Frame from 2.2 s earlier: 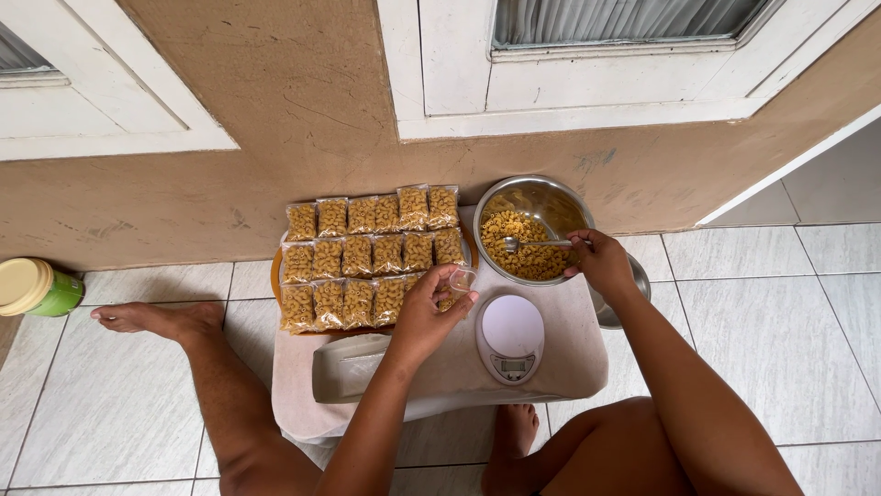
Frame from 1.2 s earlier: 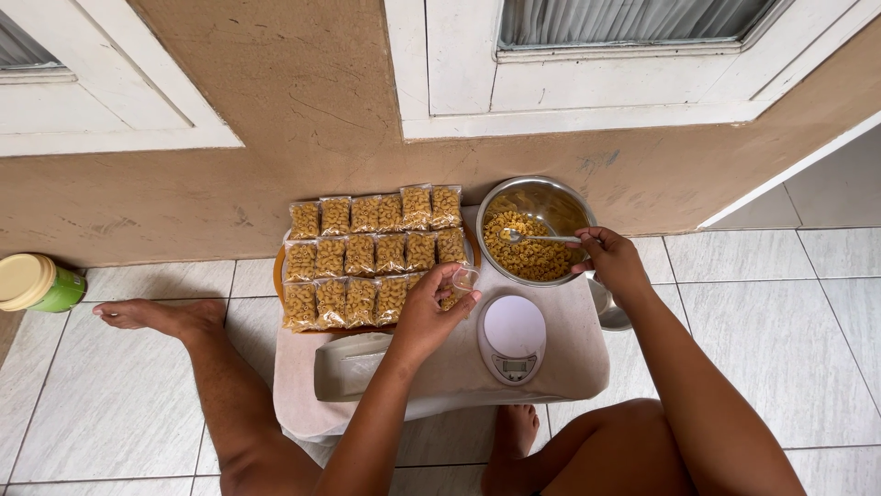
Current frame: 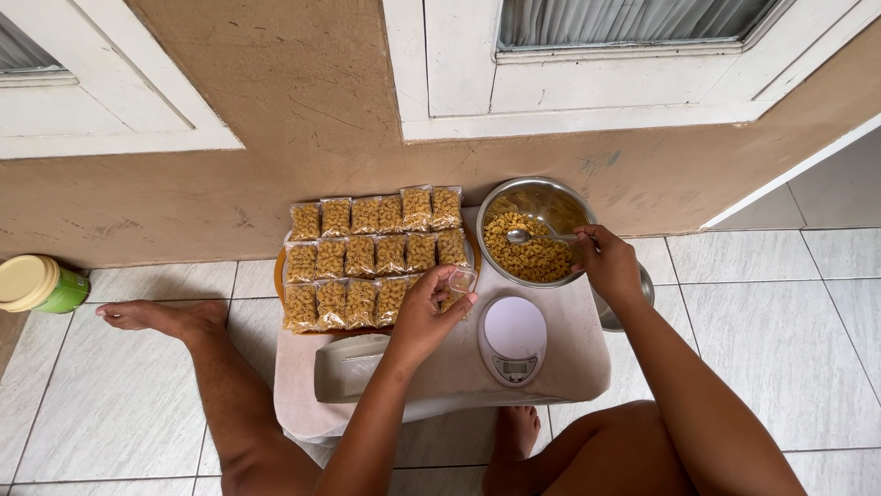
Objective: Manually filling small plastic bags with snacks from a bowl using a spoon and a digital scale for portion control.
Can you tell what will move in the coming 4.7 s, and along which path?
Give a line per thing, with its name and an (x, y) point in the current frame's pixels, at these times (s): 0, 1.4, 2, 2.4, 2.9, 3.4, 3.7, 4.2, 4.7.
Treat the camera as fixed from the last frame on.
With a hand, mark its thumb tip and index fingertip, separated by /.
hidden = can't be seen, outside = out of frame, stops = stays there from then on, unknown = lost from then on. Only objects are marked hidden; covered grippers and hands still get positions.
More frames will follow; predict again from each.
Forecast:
metal spoon: (546, 238) (542, 244) (541, 242) (537, 227) (514, 249) (532, 225) (548, 239) (540, 245) (540, 247)
right hand: (585, 237)/(577, 234) (577, 243)/(565, 240) (580, 240)/(569, 238) (586, 229)/(572, 225) (573, 250)/(559, 244) (576, 223)/(566, 220) (584, 236)/(575, 233) (580, 243)/(567, 239) (577, 243)/(566, 241)

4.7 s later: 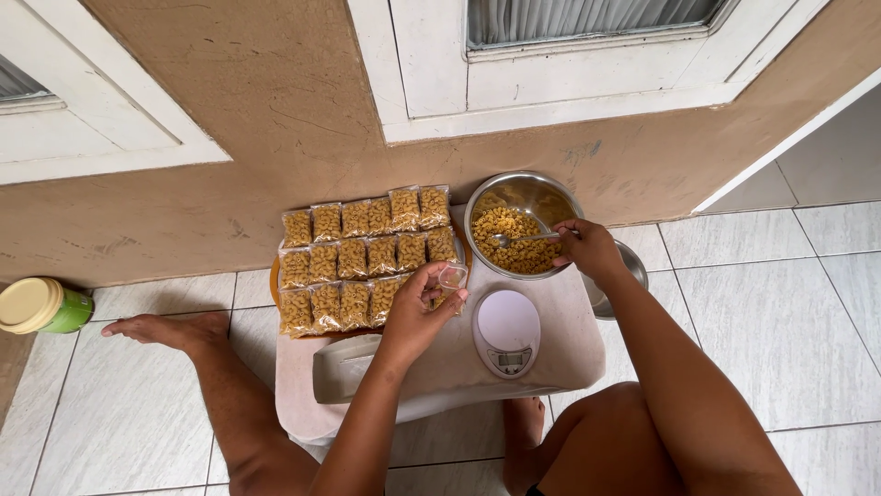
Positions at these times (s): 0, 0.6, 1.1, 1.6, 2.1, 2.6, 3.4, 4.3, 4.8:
metal spoon: (529, 238) (528, 235) (531, 224) (506, 229) (525, 219) (525, 231) (526, 238) (524, 219) (493, 243)
right hand: (564, 232)/(554, 231) (566, 229)/(556, 229) (574, 219)/(562, 219) (565, 218)/(551, 215) (572, 215)/(561, 214) (554, 230)/(546, 228) (562, 232)/(551, 232) (572, 215)/(560, 213) (549, 232)/(536, 228)

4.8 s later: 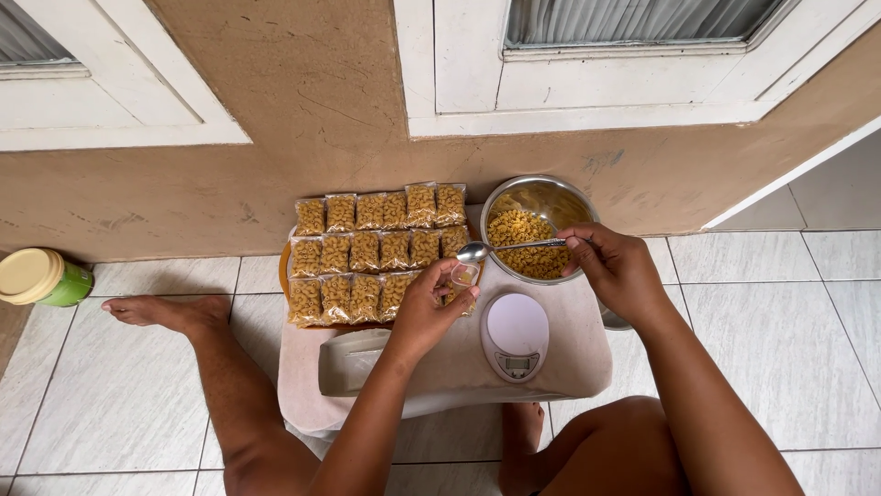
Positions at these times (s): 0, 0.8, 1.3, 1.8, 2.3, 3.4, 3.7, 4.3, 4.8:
metal spoon: (515, 247) (539, 243) (537, 242) (537, 245) (536, 241) (528, 238) (519, 241) (544, 239) (541, 244)
right hand: (573, 239)/(559, 235) (573, 239)/(566, 237) (572, 240)/(565, 238) (574, 242)/(563, 239) (571, 240)/(558, 238) (590, 231)/(574, 228) (578, 240)/(564, 231) (580, 235)/(572, 234) (573, 239)/(563, 240)

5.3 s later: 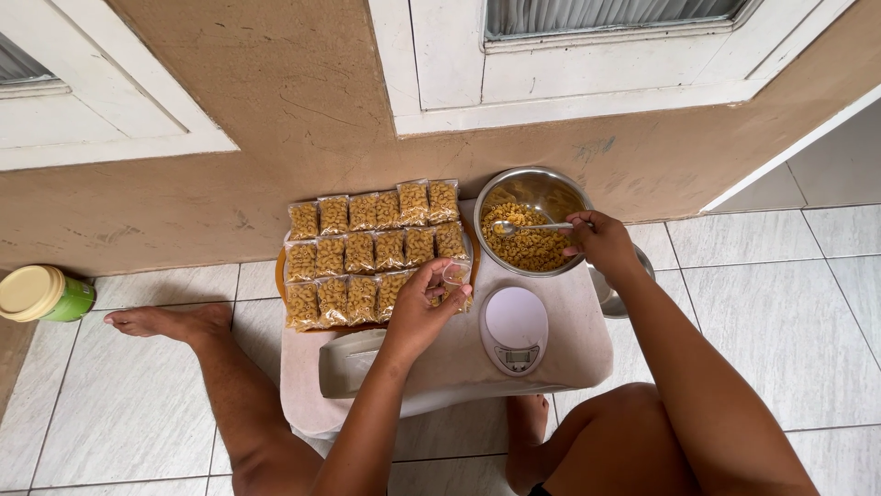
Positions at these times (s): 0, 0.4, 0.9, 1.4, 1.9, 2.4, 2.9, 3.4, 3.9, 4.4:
metal spoon: (534, 227) (518, 225) (529, 215) (532, 230) (534, 232) (528, 217) (503, 234) (536, 224) (532, 231) (530, 231)
right hand: (579, 222)/(568, 221) (577, 216)/(562, 213) (582, 214)/(569, 211) (561, 226)/(552, 226) (570, 228)/(559, 226) (578, 214)/(566, 212) (559, 229)/(547, 224) (580, 221)/(569, 219) (566, 227)/(555, 225) (566, 227)/(554, 224)

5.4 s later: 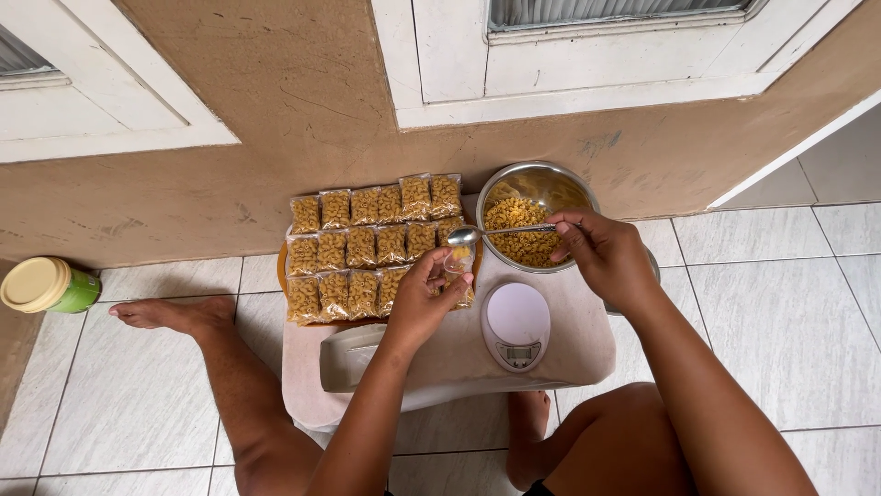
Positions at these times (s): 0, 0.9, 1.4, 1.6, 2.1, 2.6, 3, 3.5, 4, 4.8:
metal spoon: (504, 230) (535, 229) (535, 230) (535, 229) (534, 229) (535, 218) (525, 220) (544, 205) (549, 234) (521, 245)
small clear plastic snack bag: (456, 265) (454, 273) (453, 273) (453, 273) (454, 274) (454, 272) (456, 263) (451, 254) (466, 285) (494, 312)
left hand: (472, 280)/(454, 255) (472, 283)/(456, 257) (472, 284)/(456, 258) (472, 284)/(456, 257) (473, 285)/(457, 258) (472, 284)/(455, 256) (473, 274)/(459, 249) (463, 261)/(458, 241) (492, 299)/(471, 265) (509, 297)/(478, 310)
right hand: (567, 225)/(554, 221) (562, 224)/(554, 223) (569, 226)/(558, 225) (569, 225)/(558, 224) (572, 226)/(560, 225) (580, 217)/(569, 215) (587, 216)/(572, 212) (599, 210)/(586, 205) (580, 241)/(571, 232) (511, 321)/(507, 297)

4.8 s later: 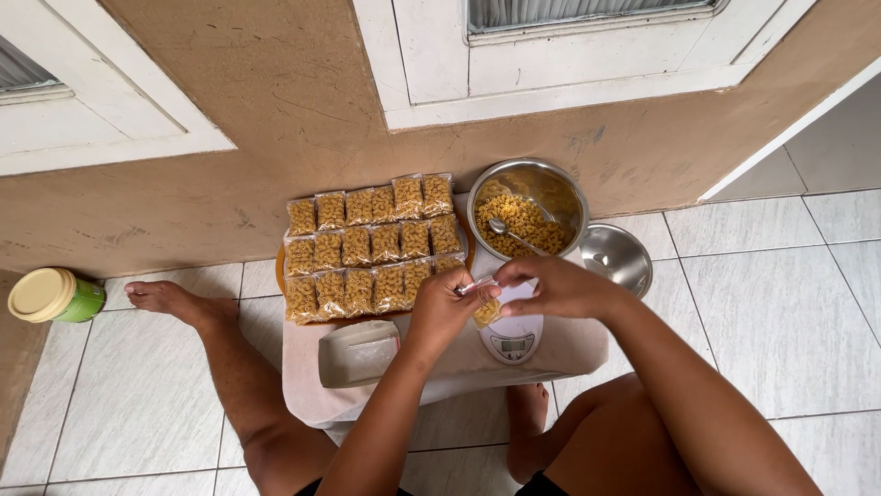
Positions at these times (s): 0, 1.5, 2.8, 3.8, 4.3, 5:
small clear plastic snack bag: (483, 303) (494, 288) (486, 274) (488, 281) (499, 299) (501, 304)
left hand: (497, 288)/(468, 302) (493, 290)/(487, 294) (492, 295)/(486, 273) (492, 300)/(484, 276) (499, 304)/(502, 303) (498, 307)/(500, 305)
right hand: (498, 310)/(496, 288) (502, 270)/(493, 248) (494, 269)/(488, 242) (499, 277)/(488, 236) (497, 279)/(495, 268) (495, 277)/(491, 276)

